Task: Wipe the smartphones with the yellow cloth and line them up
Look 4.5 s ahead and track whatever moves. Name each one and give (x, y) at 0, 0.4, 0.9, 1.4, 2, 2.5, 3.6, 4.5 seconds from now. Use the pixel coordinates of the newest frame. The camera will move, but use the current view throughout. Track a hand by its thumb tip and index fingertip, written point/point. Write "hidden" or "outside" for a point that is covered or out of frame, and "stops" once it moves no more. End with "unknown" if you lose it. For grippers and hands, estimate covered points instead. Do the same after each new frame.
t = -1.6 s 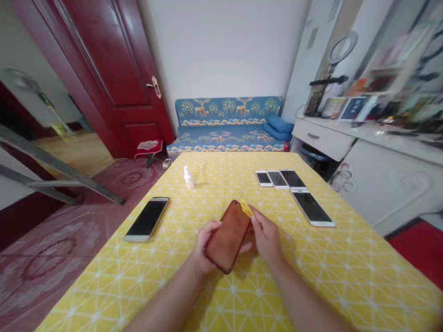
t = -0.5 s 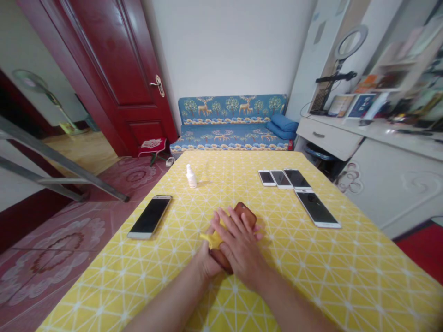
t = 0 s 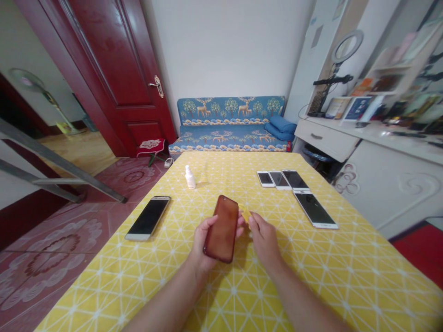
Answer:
yellow cloth: (246, 217) (227, 286) stops
white smartphone in brown case: (221, 229) (217, 217) (244, 225) (282, 208) (289, 205) stops
gold smartphone: (149, 218) (149, 218) (149, 218) (149, 218) (149, 218) (149, 218) hidden (210, 215)
left hand: (219, 216)/(233, 210) (214, 212)/(208, 197) (243, 236)/(239, 207) (243, 235)/(245, 222) (242, 231)/(244, 222) (231, 222)/(233, 216) unknown
right hand: (250, 218)/(243, 219) (228, 241)/(230, 220) (239, 241)/(242, 215) (274, 215)/(278, 203) (280, 206)/(282, 196) (280, 203)/(281, 193) (276, 203)/(269, 202) (227, 253)/(229, 252)

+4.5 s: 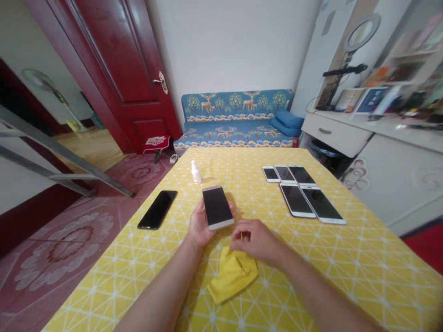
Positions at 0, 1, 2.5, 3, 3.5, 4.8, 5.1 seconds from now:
yellow cloth: (233, 274) (229, 258) (246, 198) (217, 227) (233, 208) (227, 212) (256, 197)
gold smartphone: (217, 207) (216, 207) (239, 237) hidden hidden (234, 218) (239, 225)
left hand: (206, 198)/(225, 197) (207, 197)/(225, 196) (235, 211)/(256, 233) unknown
right hand: (233, 245)/(235, 244) (235, 277)/(239, 259) (252, 209)/(244, 195) (225, 244)/(212, 234) (236, 224)/(225, 213) (234, 230)/(222, 217) (260, 205)/(253, 195)

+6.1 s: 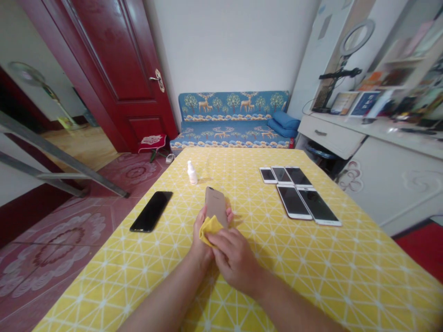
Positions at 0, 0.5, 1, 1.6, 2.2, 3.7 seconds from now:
yellow cloth: (210, 229) (241, 256) (241, 256) (241, 256) (241, 256) (237, 260)
gold smartphone: (216, 210) (235, 213) (259, 205) (272, 202) (277, 201) (280, 202)
black smartphone: (152, 211) (152, 211) (152, 211) (152, 211) (152, 211) (199, 202)
left hand: (208, 206)/(225, 205) (232, 215)/(228, 197) (247, 240)/(252, 220) (247, 237)/(255, 225) (207, 204)/(210, 198) (200, 200)/(201, 199)
right hand: (216, 249)/(205, 240) (231, 228)/(243, 205) (263, 208)/(262, 199) (264, 206)/(269, 196) (269, 203)/(273, 195) (237, 252)/(237, 251)

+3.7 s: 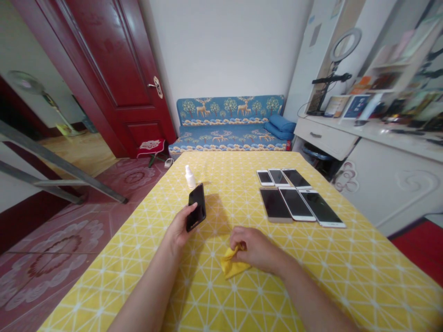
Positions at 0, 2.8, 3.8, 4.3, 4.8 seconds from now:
yellow cloth: (234, 263) (222, 221) (215, 230) (251, 197) (230, 217)
black smartphone: (196, 207) (228, 216) (233, 225) (236, 230) (221, 214)
left hand: (197, 205)/(198, 203) (220, 213)/(233, 212) unknown
right hand: (235, 256)/(235, 254) (230, 226)/(219, 220) (220, 243)/(207, 234) (255, 206)/(246, 196) (239, 224)/(227, 221)

